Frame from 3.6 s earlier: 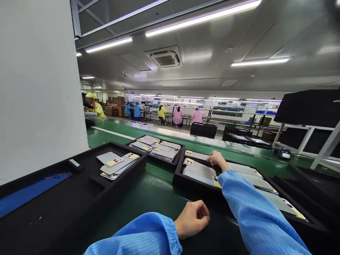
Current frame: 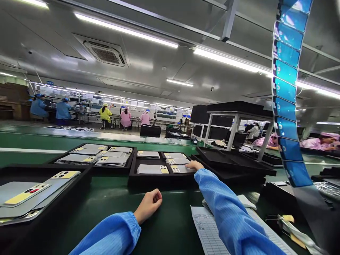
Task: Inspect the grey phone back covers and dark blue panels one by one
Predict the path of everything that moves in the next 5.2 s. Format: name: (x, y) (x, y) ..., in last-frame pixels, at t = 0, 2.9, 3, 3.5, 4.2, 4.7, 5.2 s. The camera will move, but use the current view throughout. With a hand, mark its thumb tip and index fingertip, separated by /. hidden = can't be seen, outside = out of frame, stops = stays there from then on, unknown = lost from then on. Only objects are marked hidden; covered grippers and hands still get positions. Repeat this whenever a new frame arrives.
thick stack of grey phone back covers: hidden (189, 159) (185, 171) (167, 200) (183, 210) (183, 212) (183, 213)
left hand: (165, 198)/(163, 202) (166, 199)/(163, 201) (173, 205)/(167, 190) (189, 219)/(180, 201) (199, 235)/(177, 186) (199, 229)/(181, 188) (194, 227)/(180, 191)

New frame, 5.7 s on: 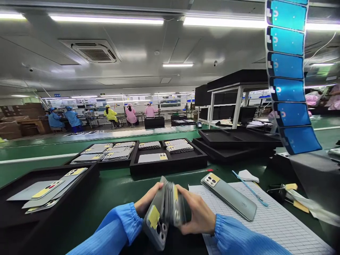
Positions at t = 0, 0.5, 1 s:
thick stack of grey phone back covers: (166, 211) (166, 231) (173, 199)
left hand: (166, 181)/(172, 200) (181, 207)/(183, 212) (154, 165)/(166, 161)
right hand: (180, 228)/(170, 187) (176, 245)/(166, 200) (172, 233)/(167, 201)

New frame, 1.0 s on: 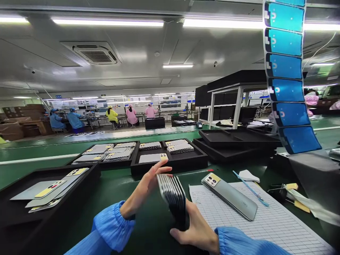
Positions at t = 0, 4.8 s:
thick stack of grey phone back covers: (173, 198) (164, 219)
right hand: (173, 232)/(168, 200) (174, 245)/(165, 226)

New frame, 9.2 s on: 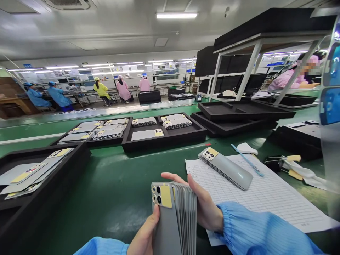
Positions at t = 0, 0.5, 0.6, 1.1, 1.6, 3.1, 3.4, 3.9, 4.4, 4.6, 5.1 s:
thick stack of grey phone back covers: (173, 220) (169, 222) (169, 221) (166, 218) (167, 214) (159, 232) (160, 227) (173, 232) (169, 231) stops
right hand: (186, 171)/(163, 175) (185, 169)/(164, 174) (186, 169)/(164, 174) (187, 170)/(164, 174) (216, 191)/(163, 175) (165, 201)/(165, 188) (162, 220)/(162, 188) (164, 209)/(158, 195) (171, 190)/(158, 192) stops

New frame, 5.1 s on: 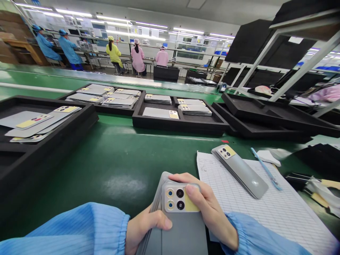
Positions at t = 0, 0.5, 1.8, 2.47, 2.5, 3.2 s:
thick stack of grey phone back covers: (177, 222) (173, 214) (175, 222) (171, 221) (171, 220) (162, 216)
left hand: (170, 225)/(184, 202) (182, 236)/(190, 211) (174, 223)/(185, 199) (173, 218)/(185, 200) (174, 217)/(184, 200) (168, 201)/(182, 199)
right hand: (185, 183)/(169, 180) (176, 192)/(167, 181) (180, 196)/(171, 179) (174, 200)/(169, 178) (173, 200)/(169, 178) (193, 170)/(183, 167)

